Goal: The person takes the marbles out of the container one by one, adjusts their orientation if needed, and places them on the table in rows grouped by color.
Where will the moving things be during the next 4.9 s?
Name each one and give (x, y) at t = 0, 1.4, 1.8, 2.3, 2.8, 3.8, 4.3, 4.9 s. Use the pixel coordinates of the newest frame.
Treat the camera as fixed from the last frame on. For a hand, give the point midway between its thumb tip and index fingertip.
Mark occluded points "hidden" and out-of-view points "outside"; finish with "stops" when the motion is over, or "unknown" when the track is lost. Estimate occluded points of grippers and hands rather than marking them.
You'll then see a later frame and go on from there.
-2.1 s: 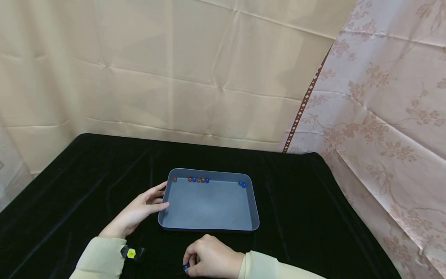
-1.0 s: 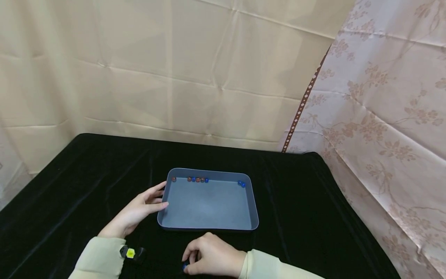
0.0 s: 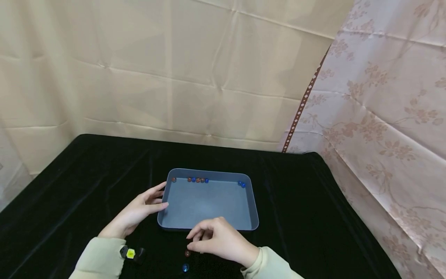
right hand: (189, 243) (220, 206) (229, 199) (237, 195) (245, 190) (248, 188) (247, 187) (246, 185)

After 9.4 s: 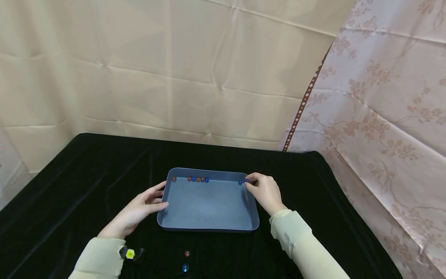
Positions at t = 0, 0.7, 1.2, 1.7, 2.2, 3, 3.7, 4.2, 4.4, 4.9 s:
blue glass marble: (248, 181) (248, 184) (243, 189) (241, 192) (238, 194) (230, 204) (225, 213) (224, 218) (223, 221) (220, 232)
right hand: (246, 181) (248, 185) (243, 190) (241, 192) (237, 195) (229, 205) (224, 214) (224, 218) (223, 221) (219, 233)

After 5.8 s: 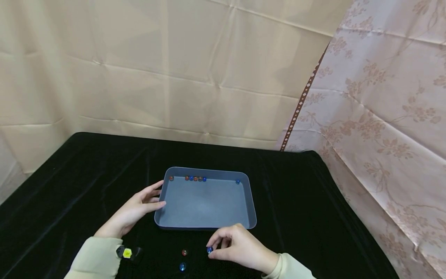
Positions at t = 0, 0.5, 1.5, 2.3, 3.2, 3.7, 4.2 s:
blue glass marble: (210, 250) (206, 258) (200, 266) (198, 268) stops
right hand: (208, 251) (205, 259) (199, 267) (197, 268) stops

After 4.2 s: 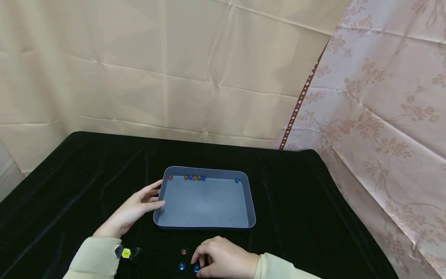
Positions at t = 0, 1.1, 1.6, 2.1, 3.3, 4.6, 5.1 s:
right hand: (194, 268) (200, 247) (208, 232) (220, 213) (237, 194) (240, 187) (240, 185)

